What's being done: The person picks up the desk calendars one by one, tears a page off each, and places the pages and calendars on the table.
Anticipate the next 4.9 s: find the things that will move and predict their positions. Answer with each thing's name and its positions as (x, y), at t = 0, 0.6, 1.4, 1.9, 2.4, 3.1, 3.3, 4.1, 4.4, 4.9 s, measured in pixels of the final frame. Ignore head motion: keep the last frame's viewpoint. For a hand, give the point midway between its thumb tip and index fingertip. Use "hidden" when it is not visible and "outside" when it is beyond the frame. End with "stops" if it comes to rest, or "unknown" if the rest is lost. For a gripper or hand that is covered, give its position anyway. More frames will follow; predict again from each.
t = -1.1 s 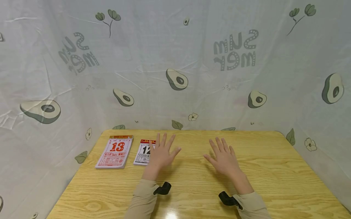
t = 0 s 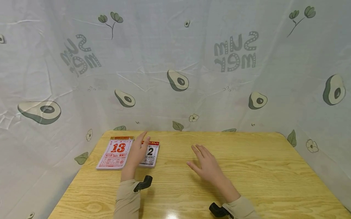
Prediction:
left hand: (152, 134) (144, 138) (140, 141) (135, 141) (135, 142) (136, 142) (136, 141) (143, 143) (146, 145) (145, 147)
right hand: (193, 154) (184, 158) (176, 152) (168, 151) (169, 152) unknown

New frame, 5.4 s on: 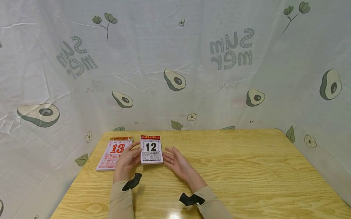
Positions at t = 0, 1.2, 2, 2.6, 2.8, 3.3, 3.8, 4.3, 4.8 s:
small tear-off calendar with red header: (151, 150) (166, 142) (174, 144) (181, 146) (181, 147) stops
left hand: (144, 145) (159, 139) (167, 140) (171, 141) stops
right hand: (172, 147) (182, 144) (189, 146) (196, 148) (197, 148) (196, 150) (196, 150) (197, 148) (201, 142)

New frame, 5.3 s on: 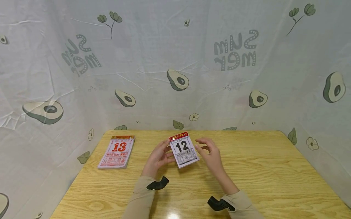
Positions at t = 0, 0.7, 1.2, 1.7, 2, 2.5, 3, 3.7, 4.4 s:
small tear-off calendar with red header: (184, 150) (183, 149) (183, 148) (183, 148) (183, 148) (184, 149) (184, 149) (186, 152) (193, 157)
calendar page with black number 12: hidden hidden hidden hidden hidden hidden (184, 146) (187, 147) (191, 149)
left hand: (174, 140) (174, 139) (174, 138) (174, 138) (174, 139) (174, 139) (175, 139) (178, 141) (186, 144)
right hand: (199, 143) (184, 159) (183, 162) (183, 162) (184, 162) (186, 162) (188, 160) (191, 154) (198, 147)

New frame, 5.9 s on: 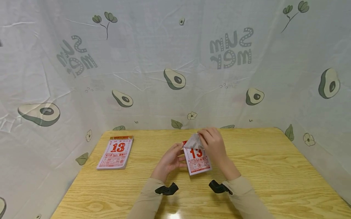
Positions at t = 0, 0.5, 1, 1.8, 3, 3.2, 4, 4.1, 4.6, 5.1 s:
small tear-off calendar with red header: (196, 157) (195, 155) (193, 153) (192, 152) (192, 152) (192, 151) stops
calendar page with black number 12: (194, 142) (191, 138) (189, 135) (188, 135) (191, 133) stops
left hand: (187, 144) (185, 143) (183, 141) (182, 141) (181, 141) (181, 141) (181, 141) (181, 141) stops
right hand: (201, 133) (196, 128) (192, 124) (193, 123) (197, 121) (197, 121) (198, 120) (198, 120) (199, 119) (205, 117)

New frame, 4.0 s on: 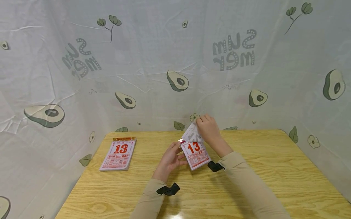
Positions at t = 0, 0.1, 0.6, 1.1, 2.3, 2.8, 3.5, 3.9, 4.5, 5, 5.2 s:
calendar page with black number 12: (192, 133) (192, 133) (192, 132) (194, 133) (190, 135) (190, 135) (192, 132) (192, 131) (196, 127) (198, 126) (199, 125)
right hand: (200, 121) (201, 121) (202, 121) (208, 118) (196, 126) (197, 127) (200, 123) (201, 121) (205, 118) (207, 117) (208, 117)

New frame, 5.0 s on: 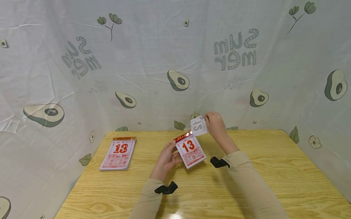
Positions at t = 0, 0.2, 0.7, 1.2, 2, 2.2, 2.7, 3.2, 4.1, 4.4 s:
small tear-off calendar with red header: (190, 150) (190, 149) (189, 149) (187, 149) (186, 146) (190, 147) (197, 149) (198, 150) (203, 152) (207, 152)
calendar page with black number 12: (199, 126) (200, 125) (204, 124) (209, 124) (219, 125) (223, 128) (227, 134) (230, 141) (228, 150) (229, 149)
left hand: (179, 141) (179, 141) (177, 141) (176, 140) (177, 137) (182, 137) (189, 137) (190, 138) (195, 140) (200, 139)
right hand: (208, 117) (209, 117) (212, 116) (216, 117) (226, 120) (229, 123) (235, 130) (237, 137) (237, 153) (239, 156)

